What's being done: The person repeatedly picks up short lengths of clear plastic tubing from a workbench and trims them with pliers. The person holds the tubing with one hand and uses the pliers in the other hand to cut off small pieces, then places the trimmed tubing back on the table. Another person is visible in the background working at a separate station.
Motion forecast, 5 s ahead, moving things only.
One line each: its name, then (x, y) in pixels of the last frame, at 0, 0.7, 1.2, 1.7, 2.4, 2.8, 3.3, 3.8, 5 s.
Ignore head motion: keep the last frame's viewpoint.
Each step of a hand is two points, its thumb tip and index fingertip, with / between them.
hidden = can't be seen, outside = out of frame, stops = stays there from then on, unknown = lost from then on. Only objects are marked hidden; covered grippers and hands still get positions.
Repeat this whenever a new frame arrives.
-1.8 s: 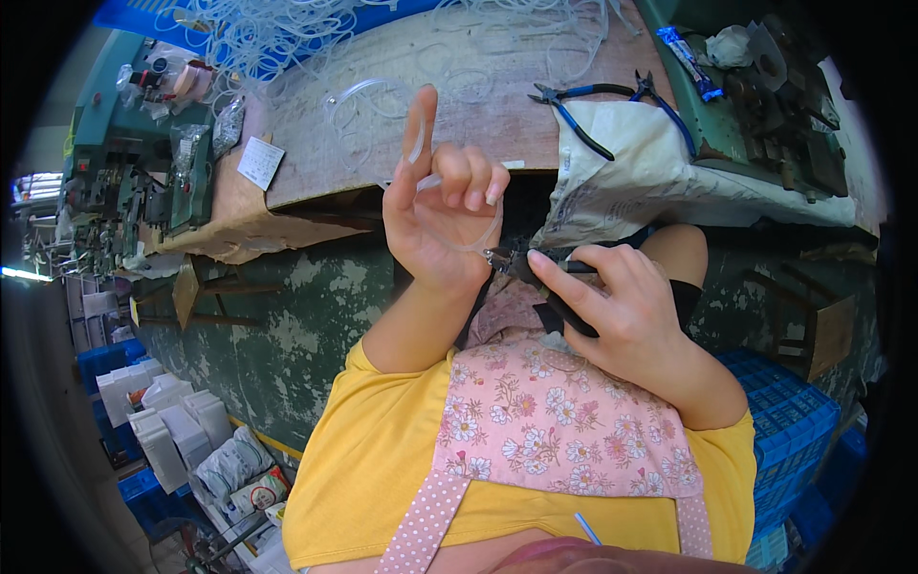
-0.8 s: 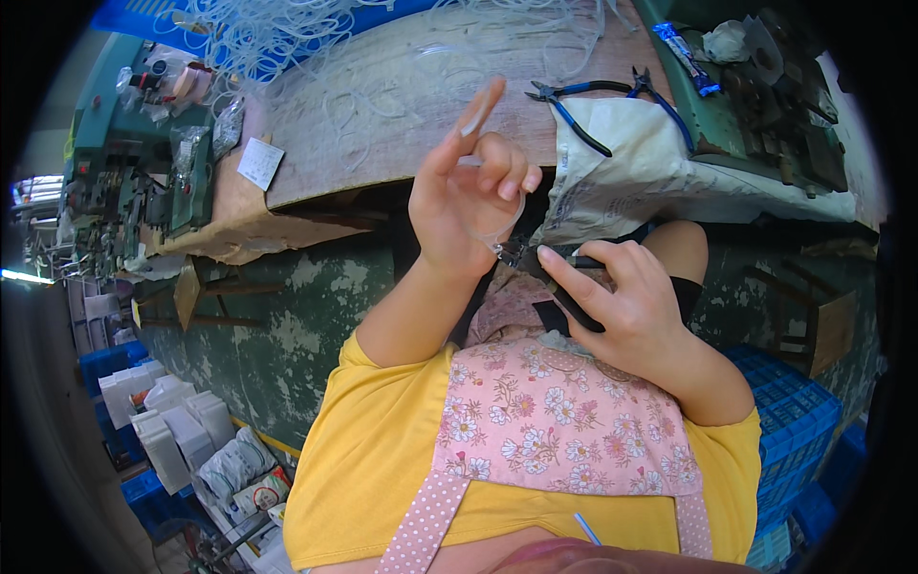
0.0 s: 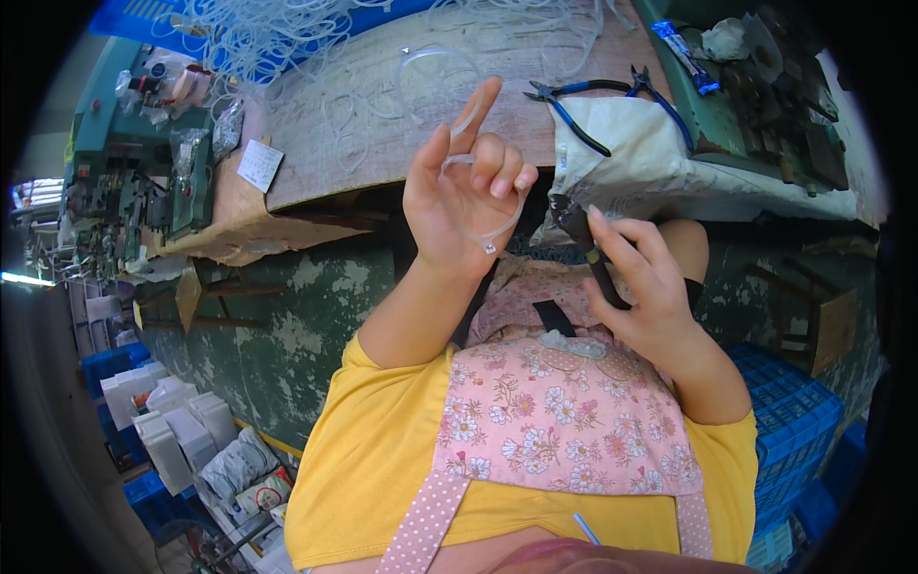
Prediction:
black-handled cutting pliers: (591, 241) (597, 251) (601, 211) (608, 169) (655, 209) (540, 267) (536, 268) (561, 257) (535, 274)
clear plastic eyeglass frame: (384, 92) (416, 102) (429, 107) (527, 165) (454, 140) (425, 157) (423, 155) (470, 147) (405, 172)
left hand: (432, 123)/(494, 80) (425, 149)/(415, 110) (412, 98)/(420, 82) (496, 161)/(512, 132) (433, 176)/(446, 106) (403, 198)/(408, 104) (400, 198)/(410, 104) (433, 161)/(487, 96) (331, 186)/(406, 88)
right hand: (588, 287)/(572, 225) (597, 297)/(593, 222) (600, 275)/(587, 190) (613, 221)/(577, 161) (586, 283)/(639, 171) (564, 309)/(531, 254) (570, 305)/(530, 255) (582, 296)/(559, 234) (567, 312)/(527, 262)

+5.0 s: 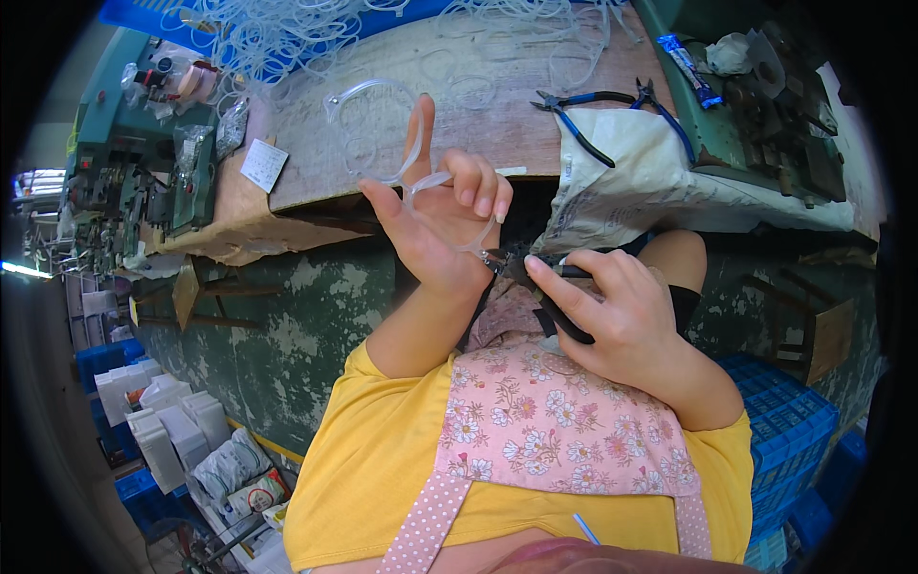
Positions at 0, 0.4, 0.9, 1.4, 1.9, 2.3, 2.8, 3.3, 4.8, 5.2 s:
black-handled cutting pliers: (539, 281) (574, 297) (557, 290) (537, 278) (537, 282) (548, 303) (593, 217) (559, 255) (544, 270) (570, 273)
clear plastic eyeglass frame: (416, 177) (556, 218) hidden hidden hidden hidden hidden hidden hidden hidden
clear plastic eyeglass frame: (357, 139) (357, 139) (345, 142) (433, 162) (429, 171) (547, 224) (557, 229) (426, 161) (458, 149) hidden
left hand: (343, 188)/(419, 94) (513, 230)/(526, 177) (362, 131)/(346, 138) (402, 140)/(447, 98) (393, 147)/(441, 95) (453, 151)/(540, 147) (555, 277)/(498, 167) (396, 168)/(411, 112) (433, 156)/(465, 91) (483, 176)/(483, 142)
right hand: (569, 319)/(533, 269) (592, 339)/(560, 276) (577, 339)/(551, 271) (564, 322)/(530, 260) (571, 321)/(530, 270) (578, 335)/(532, 288) (604, 339)/(577, 191) (571, 300)/(557, 231) (577, 303)/(537, 257) (587, 314)/(560, 254)

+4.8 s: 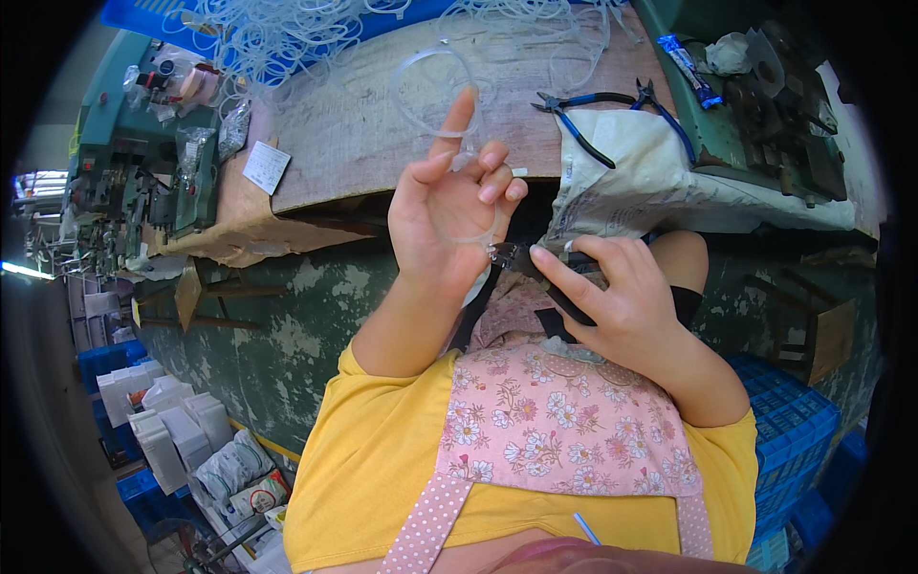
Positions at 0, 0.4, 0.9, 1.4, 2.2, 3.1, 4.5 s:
black-handled cutting pliers: (545, 271) (571, 274) (574, 268) (616, 221) (547, 284) (555, 284) (549, 270)
clear plastic eyeglass frame: (458, 83) (458, 83) (451, 90) (446, 102) (415, 180) (471, 165) (480, 152)
left hand: (434, 157)/(465, 93) (484, 178)/(485, 144) (455, 116)/(459, 104) (435, 83)/(433, 53) (311, 168)/(410, 77) (393, 114)/(509, 83) (425, 124)/(517, 95)
right hand: (578, 303)/(538, 258) (588, 314)/(561, 255) (583, 317)/(570, 241) (601, 288)/(610, 194) (574, 333)/(538, 270) (593, 317)/(550, 270) (586, 296)/(542, 260)

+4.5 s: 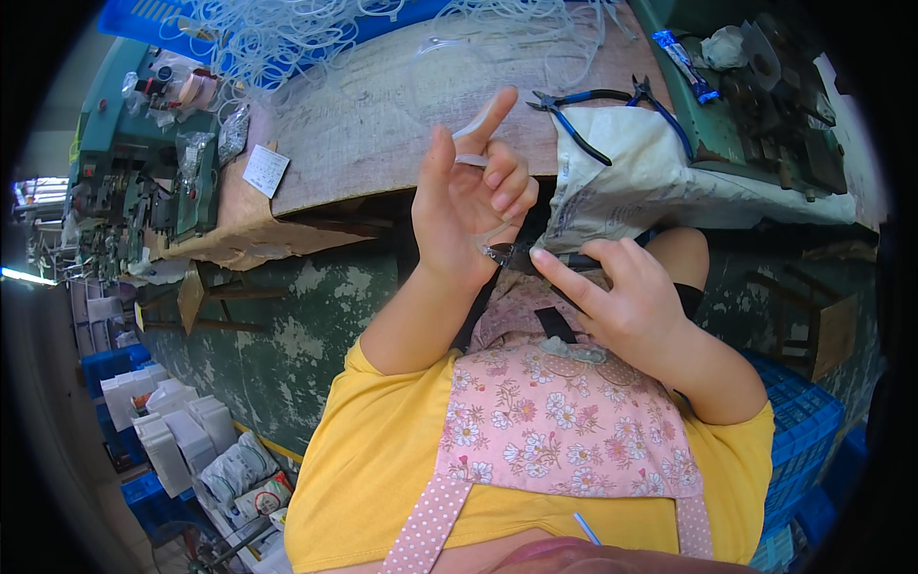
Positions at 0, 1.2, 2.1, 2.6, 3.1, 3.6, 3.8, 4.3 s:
black-handled cutting pliers: (545, 268) (573, 261) (581, 244) (605, 218) (547, 277) (546, 282) (571, 280) (550, 274)
clear plastic eyeglass frame: hidden (538, 12) (443, 36) (420, 110) (445, 154) (505, 170) (523, 168) (425, 168)
bunch of clear plastic eyeglass frames: (521, 20) outside (487, 21) stops
left hand: (418, 126)/(510, 94) (571, 57)/(567, 41) (434, 53)/(440, 60) (391, 97)/(419, 97) (374, 138)/(432, 151) (399, 141)/(497, 121) (506, 266)/(453, 143) (401, 196)/(402, 113)
right hand: (583, 294)/(538, 258) (582, 303)/(569, 234) (582, 297)/(581, 212) (584, 282)/(600, 189) (572, 318)/(540, 260) (577, 317)/(538, 267) (593, 350)/(561, 258) (571, 312)/(544, 251)

